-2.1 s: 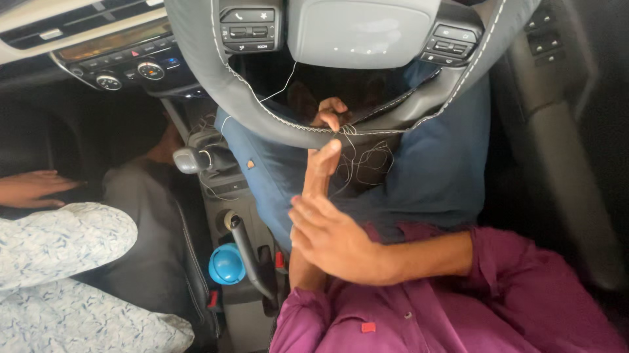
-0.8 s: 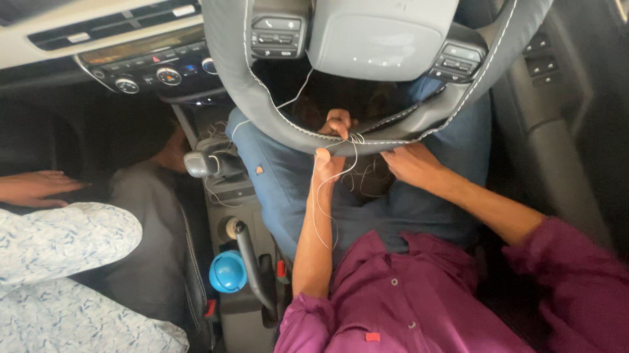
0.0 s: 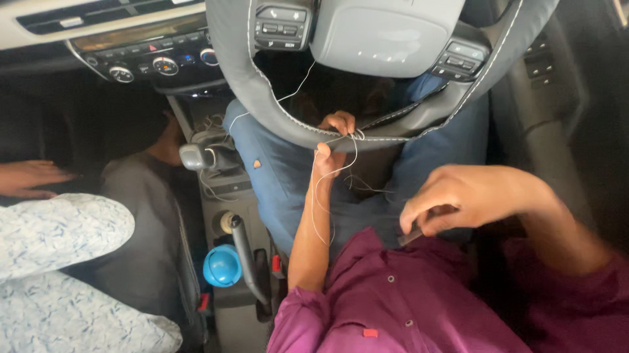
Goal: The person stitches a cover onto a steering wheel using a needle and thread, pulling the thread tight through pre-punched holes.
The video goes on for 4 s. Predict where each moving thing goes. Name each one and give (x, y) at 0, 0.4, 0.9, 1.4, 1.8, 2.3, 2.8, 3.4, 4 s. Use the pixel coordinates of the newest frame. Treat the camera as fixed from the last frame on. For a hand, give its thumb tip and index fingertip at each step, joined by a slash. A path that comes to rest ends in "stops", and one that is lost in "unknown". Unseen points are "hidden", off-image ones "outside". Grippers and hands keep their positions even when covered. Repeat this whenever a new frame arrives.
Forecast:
sewing needle: (409, 237) (366, 144) (365, 139) (364, 145) (364, 128) (364, 106) (393, 144) hidden hidden
long white thread: (336, 175) (339, 174) (341, 173) (341, 173) (343, 173) (355, 178) (362, 179) (361, 176) (367, 167)
right hand: (423, 224)/(403, 214) (383, 151)/(380, 143) (377, 146)/(373, 139) (365, 156)/(367, 152) (368, 140)/(371, 142) (378, 115)/(373, 105) (403, 147)/(406, 143) (392, 163)/(400, 149) (423, 115)/(400, 124)

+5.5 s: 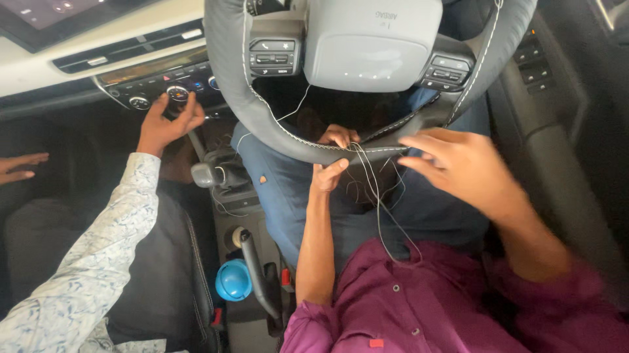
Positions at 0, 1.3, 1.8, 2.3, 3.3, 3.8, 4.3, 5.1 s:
sewing needle: (401, 146) hidden hidden (354, 150) hidden hidden hidden hidden
long white thread: (378, 198) (375, 202) (372, 199) (370, 197) (371, 196) (370, 196) (370, 199) (342, 212)
right hand: (406, 169)/(406, 145) (352, 147)/(354, 140) (362, 144)/(359, 138) (365, 149)/(361, 145) (351, 136)/(354, 135) (348, 138)/(353, 135) (354, 140)/(355, 138) (351, 187)/(345, 180)

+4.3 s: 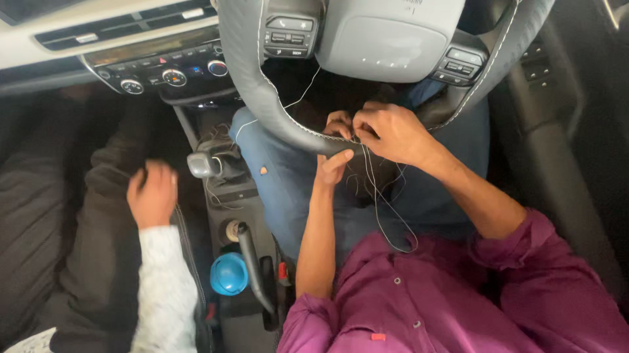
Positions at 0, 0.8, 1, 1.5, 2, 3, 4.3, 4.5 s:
sewing needle: hidden hidden (356, 146) (353, 144) (353, 144) (357, 141) (518, 86) (556, 73)
long white thread: (376, 192) (349, 204) (368, 194) (371, 193) (369, 190) (373, 183) (427, 131) (433, 134)
right hand: (363, 133)/(363, 131) (361, 179)/(356, 171) (364, 156)/(364, 140) (361, 151)/(365, 140) (362, 148)/(364, 140) (371, 146)/(384, 153) (544, 78)/(534, 82) (553, 83)/(557, 72)

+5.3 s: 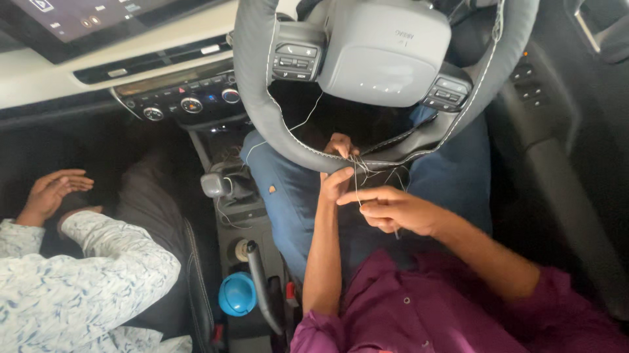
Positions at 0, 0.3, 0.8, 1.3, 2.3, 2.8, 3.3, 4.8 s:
long white thread: (362, 184) (418, 180) (398, 172) (396, 176) (336, 176) (357, 178) (369, 189) (369, 210)
left hand: (351, 172)/(345, 157) (350, 172)/(344, 155) (348, 172)/(342, 158) (296, 151)/(295, 148) (291, 155)/(294, 144) (308, 153)/(311, 147) (359, 174)/(330, 148) (353, 180)/(327, 149)
right hand: (365, 202)/(346, 200) (514, 198)/(489, 201) (427, 153)/(419, 134) (337, 186)/(326, 194) (371, 168)/(374, 183) (400, 186)/(399, 199) (377, 245)/(382, 248) (374, 152)/(375, 147)

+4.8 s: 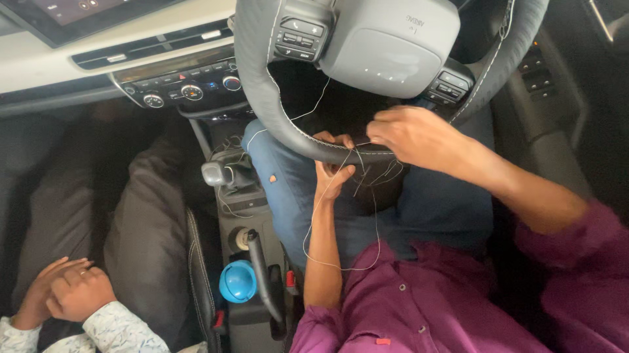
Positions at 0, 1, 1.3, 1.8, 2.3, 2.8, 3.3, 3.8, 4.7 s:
steering wheel with gray cover: (388, 44) (378, 47) (377, 50) (384, 54) (377, 54) (380, 51) (378, 45) (382, 40) (379, 39)
long white thread: (371, 201) (390, 204) (383, 206) (381, 206) (396, 218) (380, 209) (382, 197) (392, 192) (382, 201)
right hand: (378, 142)/(380, 137) (482, 275)/(449, 255) (444, 171)/(426, 146) (416, 146)/(408, 144) (518, 301)/(509, 292) (390, 182)/(388, 172) (383, 167)/(371, 169) (407, 132)/(397, 126) (385, 200)/(373, 171)

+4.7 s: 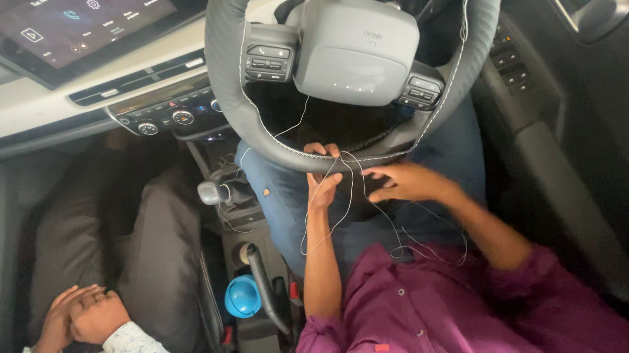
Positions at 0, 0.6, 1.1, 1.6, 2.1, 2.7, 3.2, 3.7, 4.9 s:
steering wheel with gray cover: (356, 51) (361, 55) (353, 50) (360, 57) (363, 50) (357, 57) (366, 58) (369, 56) (348, 75)
long white thread: (374, 206) (396, 191) (395, 222) (367, 209) (405, 187) (406, 203) (322, 186) (336, 112) (358, 187)
left hand: (342, 179)/(323, 151) (343, 180)/(325, 153) (340, 179)/(321, 150) (343, 179)/(323, 152) (343, 179)/(325, 152) (326, 169)/(319, 156) (277, 134)/(269, 127) (256, 106)/(247, 93) (299, 184)/(315, 161)
right hand: (376, 204)/(363, 177) (415, 145)/(390, 138) (495, 240)/(463, 210) (357, 194)/(352, 189) (461, 135)/(439, 136) (445, 210)/(429, 184) (332, 207)/(315, 201) (371, 127)/(365, 108) (397, 215)/(404, 225)

